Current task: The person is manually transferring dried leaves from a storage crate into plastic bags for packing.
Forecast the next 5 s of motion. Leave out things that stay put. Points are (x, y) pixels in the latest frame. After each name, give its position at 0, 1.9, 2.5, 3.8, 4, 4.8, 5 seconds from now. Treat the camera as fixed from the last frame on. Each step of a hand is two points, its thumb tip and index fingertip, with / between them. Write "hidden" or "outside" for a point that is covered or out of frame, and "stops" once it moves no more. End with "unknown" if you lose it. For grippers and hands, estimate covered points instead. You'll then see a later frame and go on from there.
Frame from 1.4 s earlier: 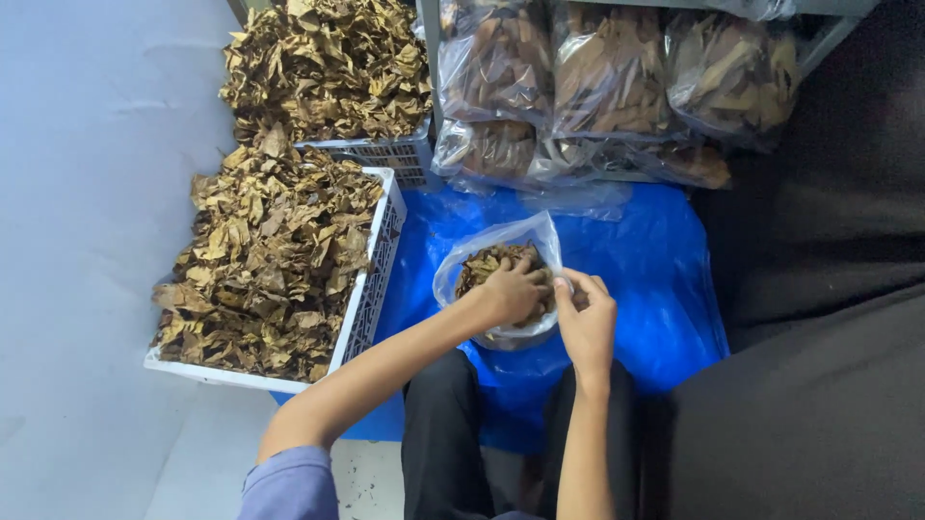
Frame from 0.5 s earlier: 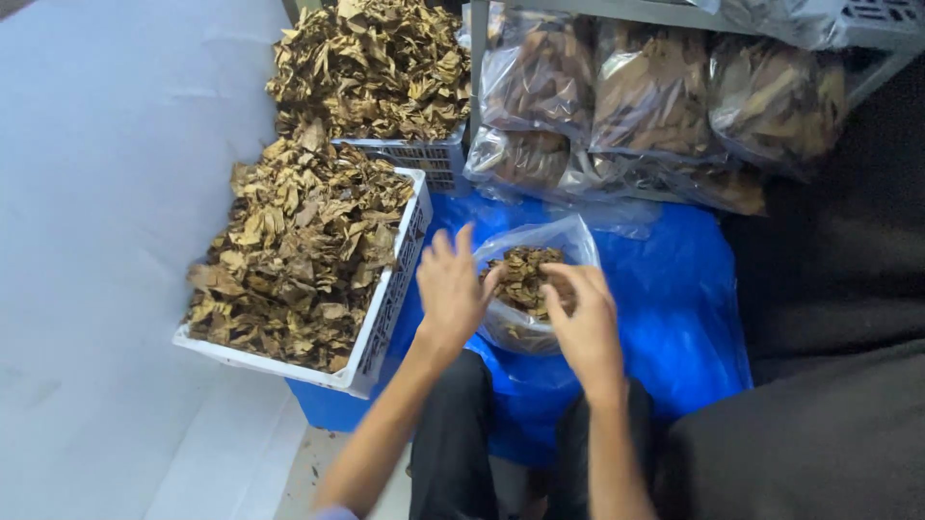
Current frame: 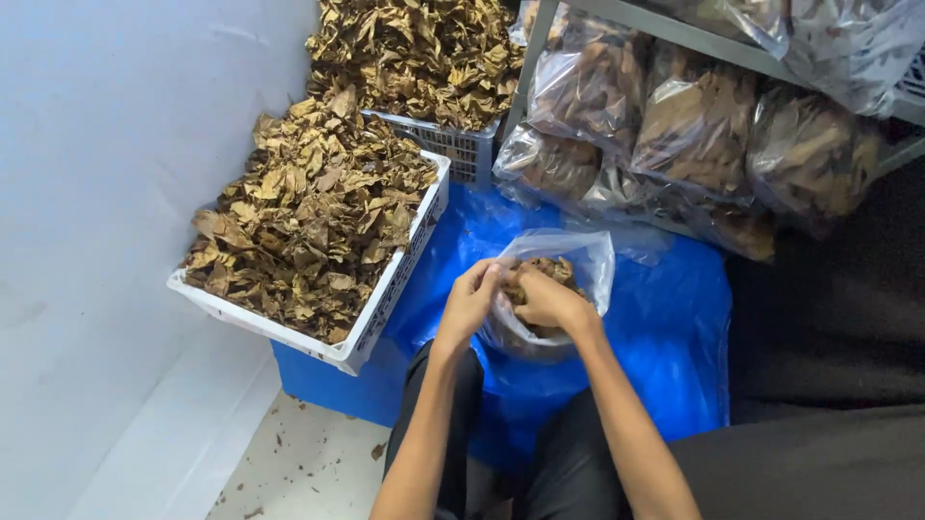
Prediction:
open clear plastic bag of dried leaves: (549, 293) (543, 296) (549, 293) (572, 307) (564, 301) (573, 300) (577, 293)
left hand: (497, 270)/(513, 263) (493, 270)/(508, 253) (501, 271)/(517, 254) (583, 287)/(584, 288) (582, 291)/(579, 286) (565, 317)/(578, 282) (568, 304)/(584, 273)
right hand: (513, 307)/(508, 290) (534, 321)/(527, 303) (530, 344)/(514, 288) (619, 292)/(625, 289) (619, 275)/(623, 271) (636, 259)/(631, 259) (630, 261)/(638, 256)

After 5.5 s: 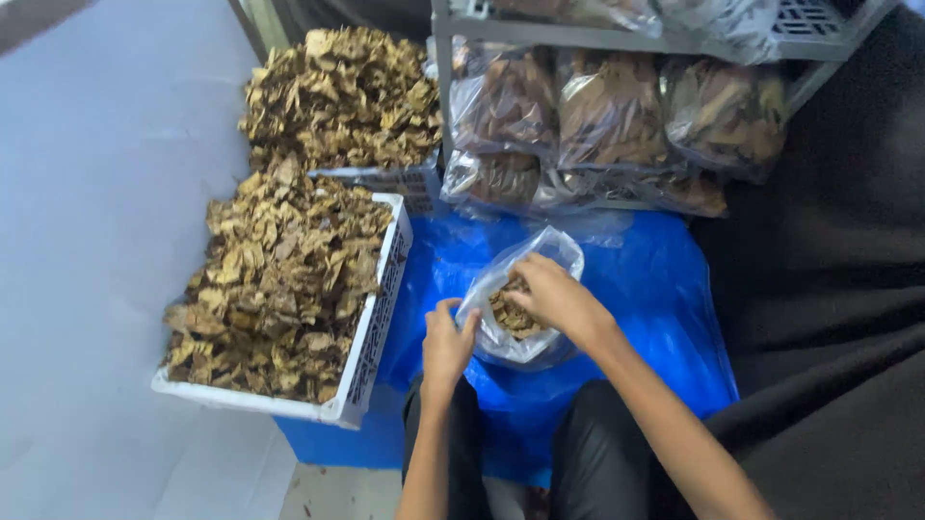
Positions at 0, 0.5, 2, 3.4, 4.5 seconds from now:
open clear plastic bag of dried leaves: (520, 300) (511, 298) (512, 301) (514, 282) (514, 282)
left hand: (476, 306)/(460, 301) (438, 276)/(451, 264) (459, 287)/(440, 255) (194, 287)/(186, 279) (175, 252)/(182, 253)
right hand: (518, 293)/(513, 275) (487, 329)/(469, 281) (503, 301)/(503, 299) (265, 226)/(281, 206) (205, 260)/(210, 252)

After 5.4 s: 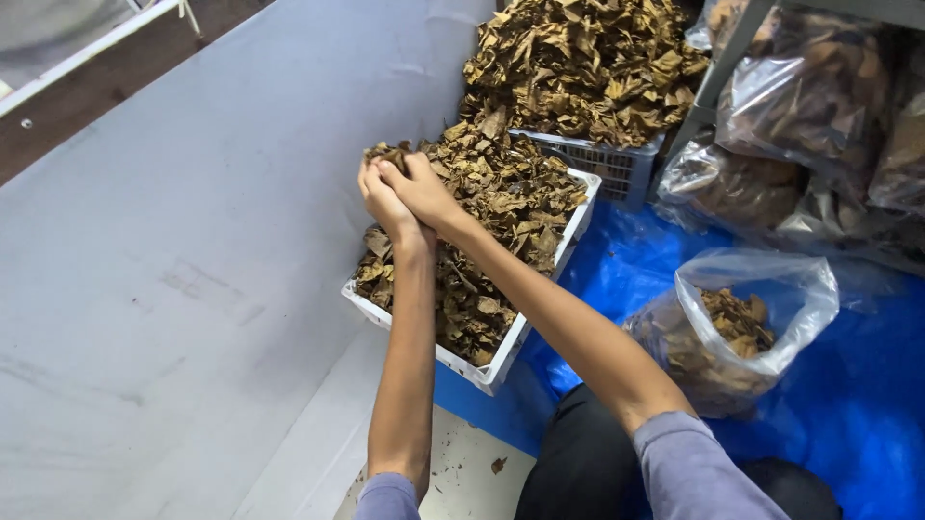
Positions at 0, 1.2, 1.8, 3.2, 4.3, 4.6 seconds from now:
handful of dried leaves: (393, 165) (802, 272) (759, 308) hidden hidden hidden
left hand: (384, 154)/(372, 143) (800, 257)/(794, 240) (756, 294)/(742, 280) (677, 327)/(707, 299) (471, 253)/(456, 238) (456, 231)/(431, 218)
right hand: (400, 171)/(406, 165) (807, 266)/(792, 251) (755, 324)/(756, 311) (690, 350)/(674, 305) (532, 227)/(553, 206) (477, 228)/(506, 199)

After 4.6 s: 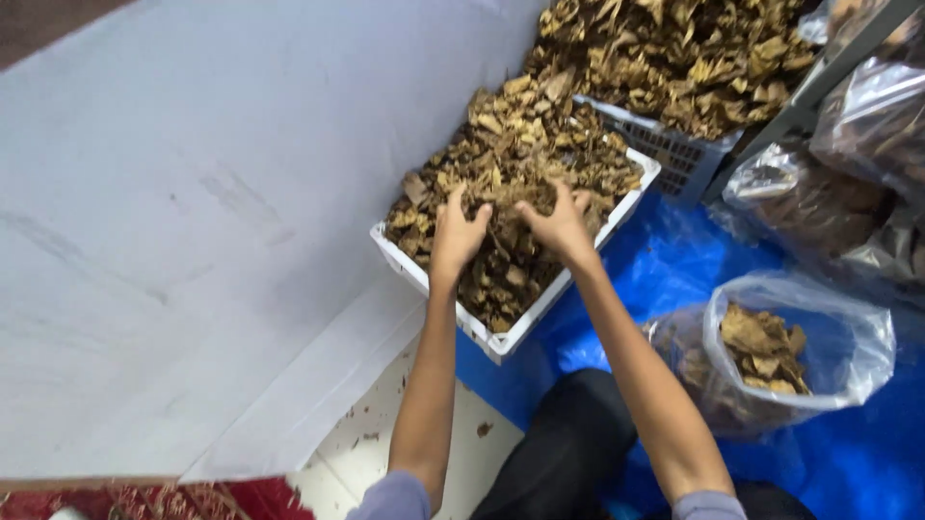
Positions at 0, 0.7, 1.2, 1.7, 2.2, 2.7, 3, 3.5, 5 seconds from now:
handful of dried leaves: hidden hidden hidden hidden (523, 157) (521, 152) (525, 157) (697, 219) (831, 384)
left hand: (490, 205)/(466, 186) (451, 150)/(467, 159) (462, 165)/(454, 160) (470, 165)/(468, 156) (470, 141)/(478, 131) (489, 116)/(515, 116) (512, 119)/(540, 116) (680, 169)/(712, 164) (877, 366)/(812, 320)
right hand: (512, 206)/(548, 180) (482, 173)/(486, 156) (491, 170)/(508, 122) (488, 181)/(515, 143) (532, 134)/(543, 120) (527, 127)/(531, 118) (543, 128)/(551, 122) (747, 191)/(766, 181) (921, 384)/(901, 355)

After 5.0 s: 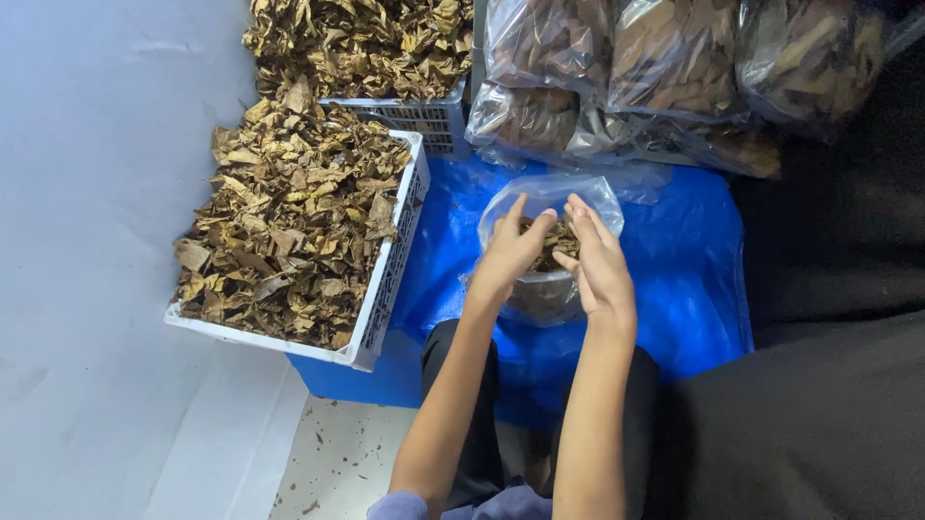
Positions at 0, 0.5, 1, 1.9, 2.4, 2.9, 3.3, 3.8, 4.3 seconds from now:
left hand: (556, 212)/(528, 199) (553, 252)/(558, 238) (564, 242)/(575, 232) (475, 233)/(473, 198) (395, 234)/(390, 211) (183, 270)/(155, 253) (169, 173)/(170, 170) (183, 155)/(190, 162) (171, 162)/(183, 170)
right hand: (581, 210)/(576, 196) (586, 247)/(607, 238) (599, 245)/(606, 235) (522, 251)/(514, 230) (520, 220)/(503, 195) (328, 192)/(322, 157) (245, 146)/(256, 127) (210, 157)/(215, 137) (215, 134)/(207, 131)

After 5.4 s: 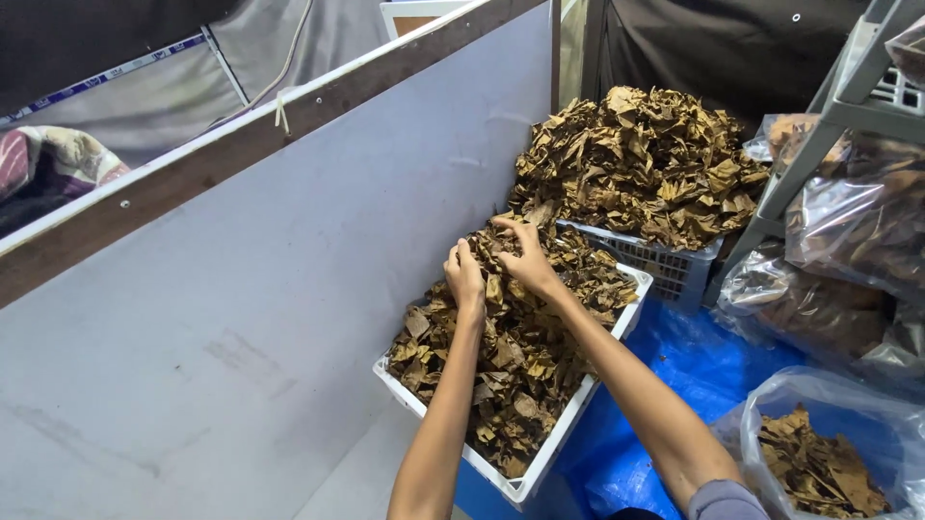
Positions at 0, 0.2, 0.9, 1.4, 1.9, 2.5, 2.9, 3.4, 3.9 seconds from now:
handful of dried leaves: hidden hidden hidden (522, 253) (515, 240) (543, 243) (727, 314) (903, 414) (834, 440)
left hand: (464, 241)/(469, 243) (463, 236)/(470, 243) (508, 217)/(506, 218) (502, 232)/(507, 228) (497, 230)/(505, 218) (520, 235)/(538, 239) (692, 304)/(700, 307) (908, 373)/(906, 371) (856, 386)/(879, 370)
right hand: (501, 256)/(491, 220) (514, 240)/(513, 222) (530, 226)/(534, 235) (523, 225)/(517, 225) (512, 221)/(507, 220) (539, 236)/(527, 228) (727, 305)/(713, 291) (921, 370)/(917, 357) (877, 368)/(878, 357)

